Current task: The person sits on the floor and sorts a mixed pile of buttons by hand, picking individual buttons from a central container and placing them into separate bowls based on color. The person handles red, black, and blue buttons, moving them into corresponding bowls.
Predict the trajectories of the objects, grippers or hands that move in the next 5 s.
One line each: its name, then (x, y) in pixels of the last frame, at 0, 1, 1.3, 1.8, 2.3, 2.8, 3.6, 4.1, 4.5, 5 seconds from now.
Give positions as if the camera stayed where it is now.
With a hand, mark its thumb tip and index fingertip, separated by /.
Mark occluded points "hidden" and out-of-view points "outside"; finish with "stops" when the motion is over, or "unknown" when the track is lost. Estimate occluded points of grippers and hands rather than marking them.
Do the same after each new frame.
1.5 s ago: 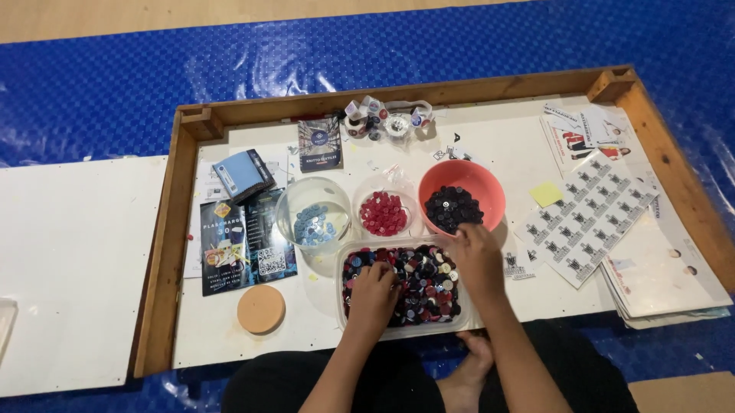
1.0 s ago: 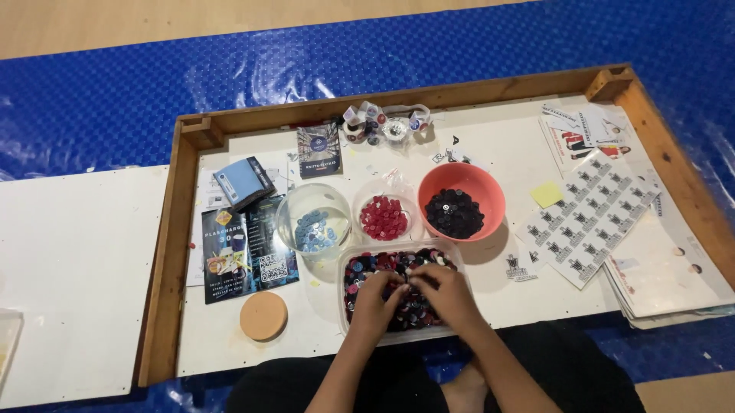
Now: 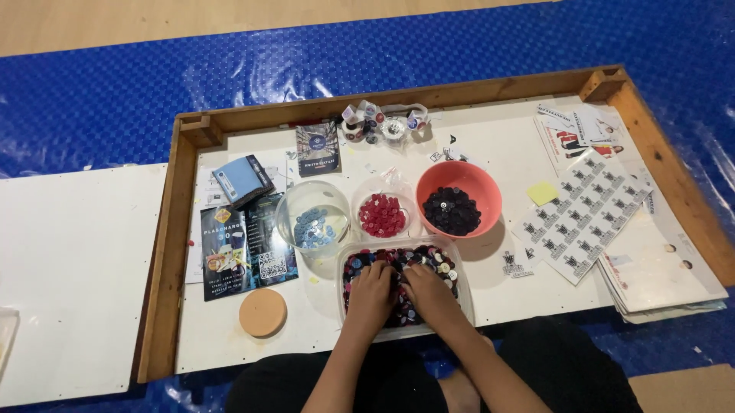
small black button: hidden (432, 266) (459, 220) hidden hidden hidden hidden hidden hidden hidden
left hand: (393, 294)/(392, 275) (404, 315)/(399, 282) (399, 317)/(405, 297) (372, 285)/(376, 270) (399, 319)/(391, 284) (385, 295)/(391, 278) (389, 296)/(394, 276) (400, 325)/(399, 281) (393, 293)/(392, 276) (398, 310)/(390, 274)
right hand: (404, 286)/(403, 278) (433, 267)/(428, 262) (465, 225)/(457, 217) (424, 303)/(423, 291) (429, 307)/(436, 301) (414, 298)/(408, 286) (417, 286)/(411, 277) (418, 315)/(416, 314) (428, 287)/(422, 282) (412, 303)/(406, 296)

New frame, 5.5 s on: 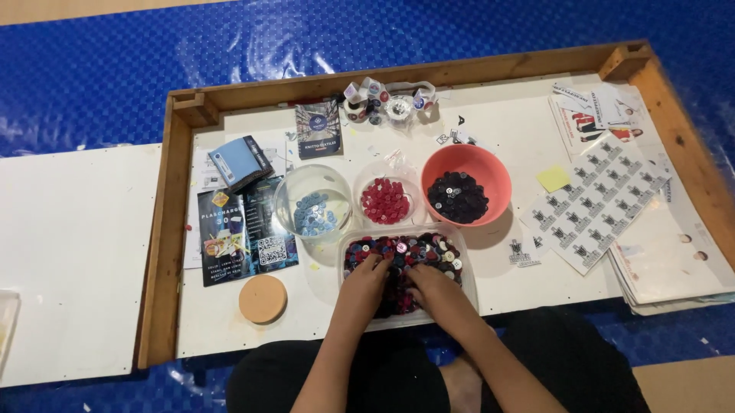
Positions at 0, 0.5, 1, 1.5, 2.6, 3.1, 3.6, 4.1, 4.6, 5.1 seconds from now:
left hand: (385, 274)/(389, 263) (393, 289)/(394, 274) (395, 298)/(405, 285) (404, 293)/(403, 283) (396, 287)/(404, 279) (393, 286)/(401, 280) (394, 287)/(399, 279) (405, 304)/(400, 281) (408, 303)/(404, 284) (405, 296)/(413, 293)
right hand: (409, 288)/(406, 275) (407, 298)/(404, 284) (430, 279)/(425, 273) (415, 284)/(410, 283) (432, 285)/(424, 279) (417, 303)/(416, 296) (419, 289)/(417, 286) (414, 291)/(421, 288) (423, 272)/(419, 267) (425, 270)/(421, 266)

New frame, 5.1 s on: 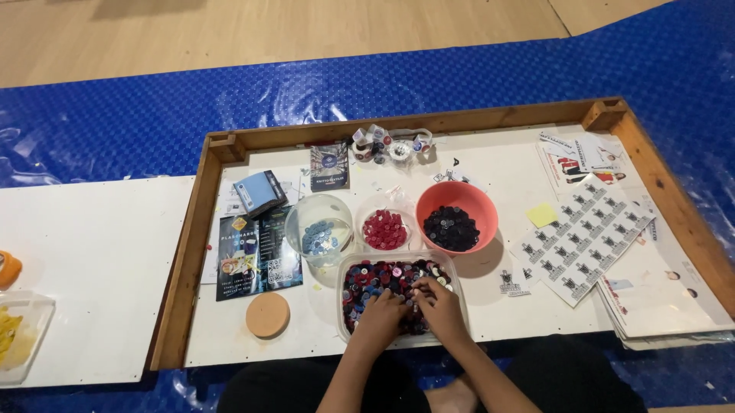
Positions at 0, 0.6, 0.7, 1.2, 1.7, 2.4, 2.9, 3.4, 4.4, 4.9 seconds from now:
small black button: hidden (400, 297) (399, 298) (423, 289) hidden hidden hidden hidden hidden hidden
small black button: hidden hidden hidden hidden hidden (415, 291) (461, 231) hidden hidden hidden
left hand: (398, 318)/(406, 315) (400, 304)/(401, 299) (400, 305)/(401, 299) (398, 309)/(398, 306) (399, 302)/(395, 306) (401, 298)/(399, 294) (391, 299)/(396, 290) (396, 299)/(393, 283) (397, 316)/(404, 310) (397, 300)/(397, 295)
right hand: (416, 292)/(413, 288) (408, 300)/(402, 296) (406, 303)/(401, 298) (415, 291)/(416, 287) (440, 257)/(432, 253) (416, 293)/(412, 286) (463, 244)/(462, 227) (405, 301)/(404, 296) (417, 320)/(411, 314) (413, 318)/(414, 314)

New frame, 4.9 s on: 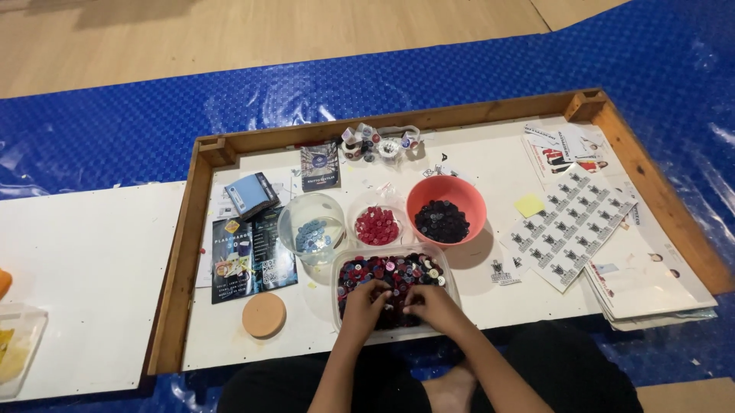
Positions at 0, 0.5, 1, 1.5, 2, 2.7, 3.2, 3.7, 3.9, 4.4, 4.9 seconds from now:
small black button: hidden hidden (392, 292) (428, 269) (455, 217) hidden hidden hidden hidden hidden hidden
left hand: (389, 293)/(389, 289) (390, 291)/(392, 286) (395, 296)/(394, 280) (402, 307)/(398, 280) (397, 311)/(398, 293) (386, 292)/(382, 278) (388, 301)/(387, 282) (400, 306)/(395, 305) (390, 293)/(387, 278) (386, 293)/(386, 287) (387, 299)/(391, 296)
right hand: (406, 311)/(406, 307) (405, 297)/(410, 295) (398, 294)/(396, 286) (418, 269)/(418, 271) (458, 220)/(453, 209) (457, 238)/(460, 226) (402, 291)/(400, 280) (410, 299)/(405, 296) (410, 284)/(405, 267) (411, 300)/(412, 293) (411, 291)/(410, 287)

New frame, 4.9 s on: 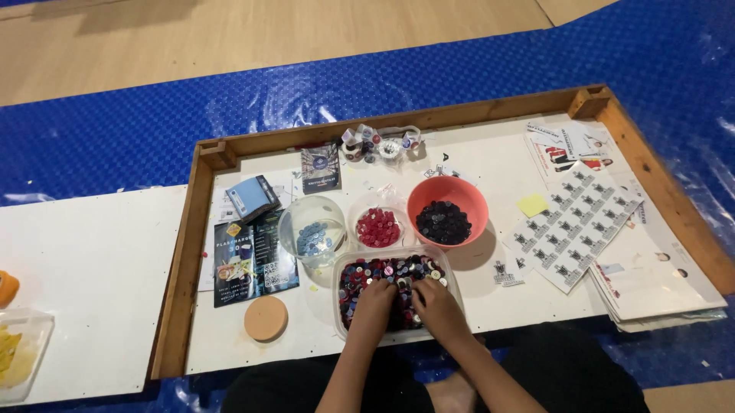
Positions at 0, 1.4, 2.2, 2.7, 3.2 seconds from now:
left hand: (390, 300)/(393, 297) (373, 221)/(380, 213) (367, 292)/(363, 283) (368, 240)/(371, 246) (374, 292)/(374, 274)
right hand: (414, 293)/(412, 289) (406, 298)/(408, 295) (403, 301)/(407, 298) (404, 300)/(408, 298) (398, 304)/(393, 292)

